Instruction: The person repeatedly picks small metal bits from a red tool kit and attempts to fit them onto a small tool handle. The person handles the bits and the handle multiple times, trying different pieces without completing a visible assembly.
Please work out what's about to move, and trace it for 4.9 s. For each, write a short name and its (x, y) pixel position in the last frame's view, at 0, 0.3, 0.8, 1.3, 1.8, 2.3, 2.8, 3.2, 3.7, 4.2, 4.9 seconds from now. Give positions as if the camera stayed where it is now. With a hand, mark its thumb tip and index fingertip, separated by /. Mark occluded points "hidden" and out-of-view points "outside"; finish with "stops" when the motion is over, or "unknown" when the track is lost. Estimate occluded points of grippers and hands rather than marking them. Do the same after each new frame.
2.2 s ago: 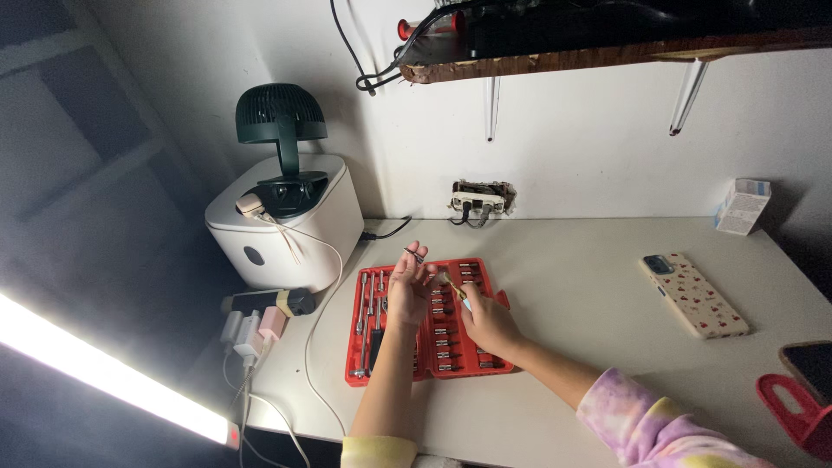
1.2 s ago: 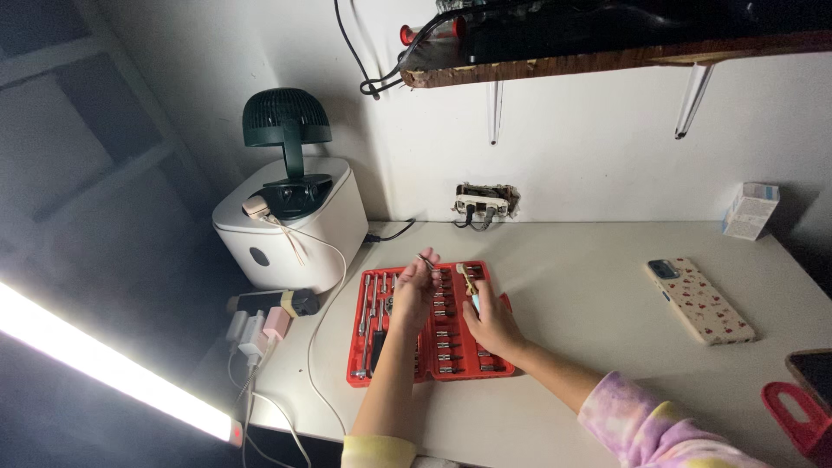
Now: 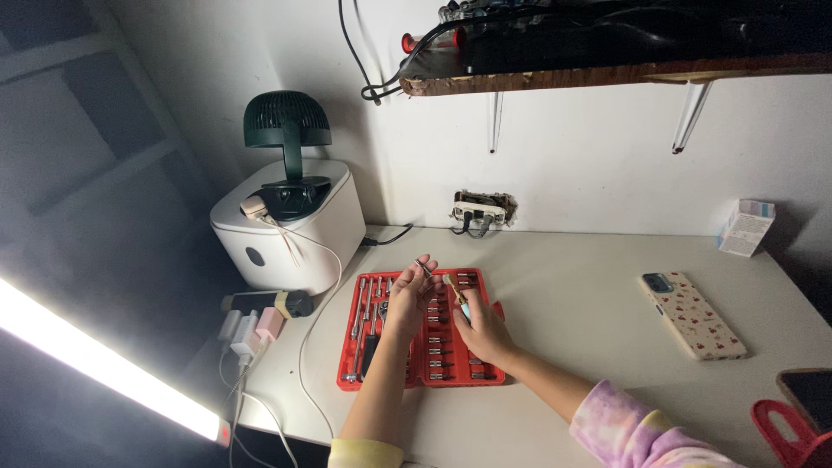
small metal hex keys: (425, 269) (424, 268) (424, 269) (437, 281) (417, 265) (431, 270) (445, 280) (439, 276) (424, 266) (442, 275) (437, 269)
left hand: (418, 268)/(427, 257) (417, 267)/(425, 257) (418, 268)/(427, 258) (440, 283)/(449, 280) (411, 265)/(416, 257) (425, 269)/(433, 266) (442, 279)/(452, 279) (440, 280)/(447, 276) (416, 267)/(424, 259) (441, 279)/(450, 273) (435, 274)/(442, 261)

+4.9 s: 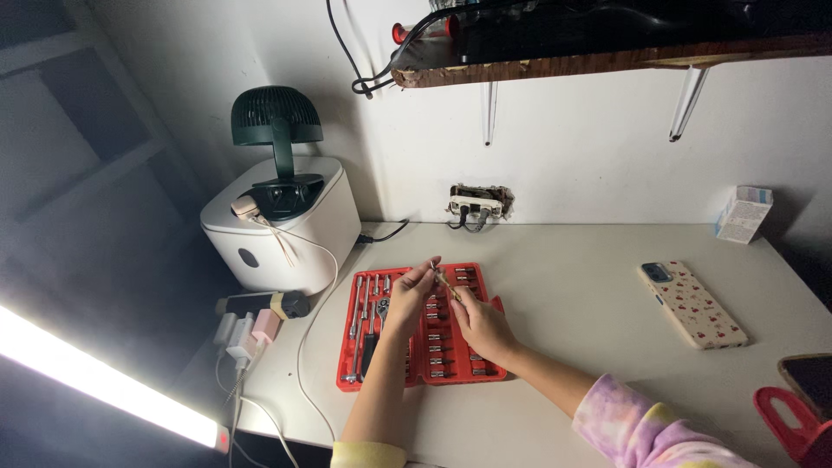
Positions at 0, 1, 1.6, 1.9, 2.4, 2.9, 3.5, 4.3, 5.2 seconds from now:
small metal hex keys: (433, 268) (433, 269) (441, 278) (442, 281) (440, 271) (443, 277) (440, 280) stops
left hand: (431, 272)/(438, 259) (431, 273)/(440, 262) (446, 282)/(454, 280) (448, 287)/(456, 275) (440, 278)/(445, 262) (444, 284)/(452, 269) (448, 285)/(450, 266) (441, 282)/(448, 266) (448, 285)/(453, 273)

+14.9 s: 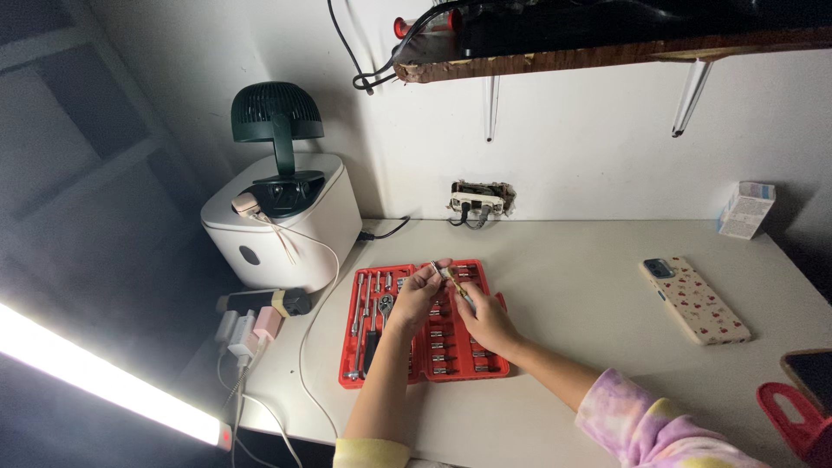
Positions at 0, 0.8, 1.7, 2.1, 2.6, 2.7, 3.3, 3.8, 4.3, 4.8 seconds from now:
left hand: (438, 274)/(449, 262) (440, 274)/(449, 263) (447, 281)/(454, 277) (451, 284)/(453, 277) (454, 285)/(448, 262) (453, 286)/(447, 264) (457, 287)/(449, 268) (452, 283)/(446, 266) (455, 286)/(454, 281) (452, 282)/(448, 282)

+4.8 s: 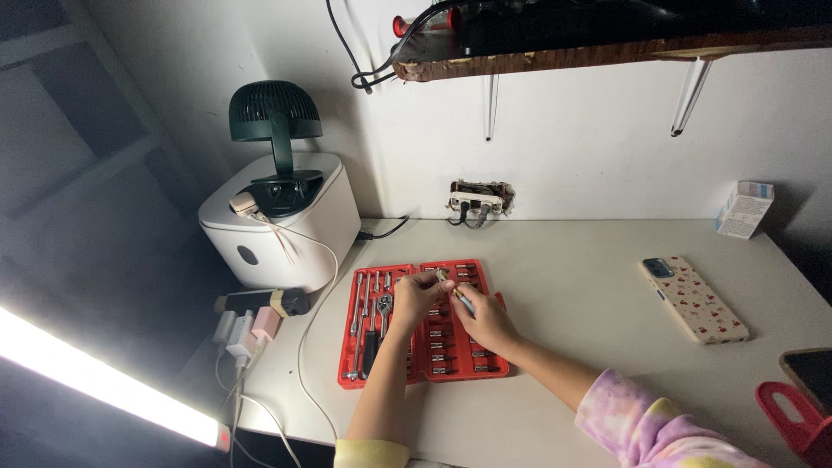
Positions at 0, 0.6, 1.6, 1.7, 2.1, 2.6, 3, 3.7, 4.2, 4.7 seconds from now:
left hand: (451, 281)/(448, 280) (455, 286)/(453, 280) (447, 274)/(452, 279) (439, 271)/(444, 263) (433, 268)/(441, 260) (429, 268)/(440, 262) (431, 269)/(438, 267) stops

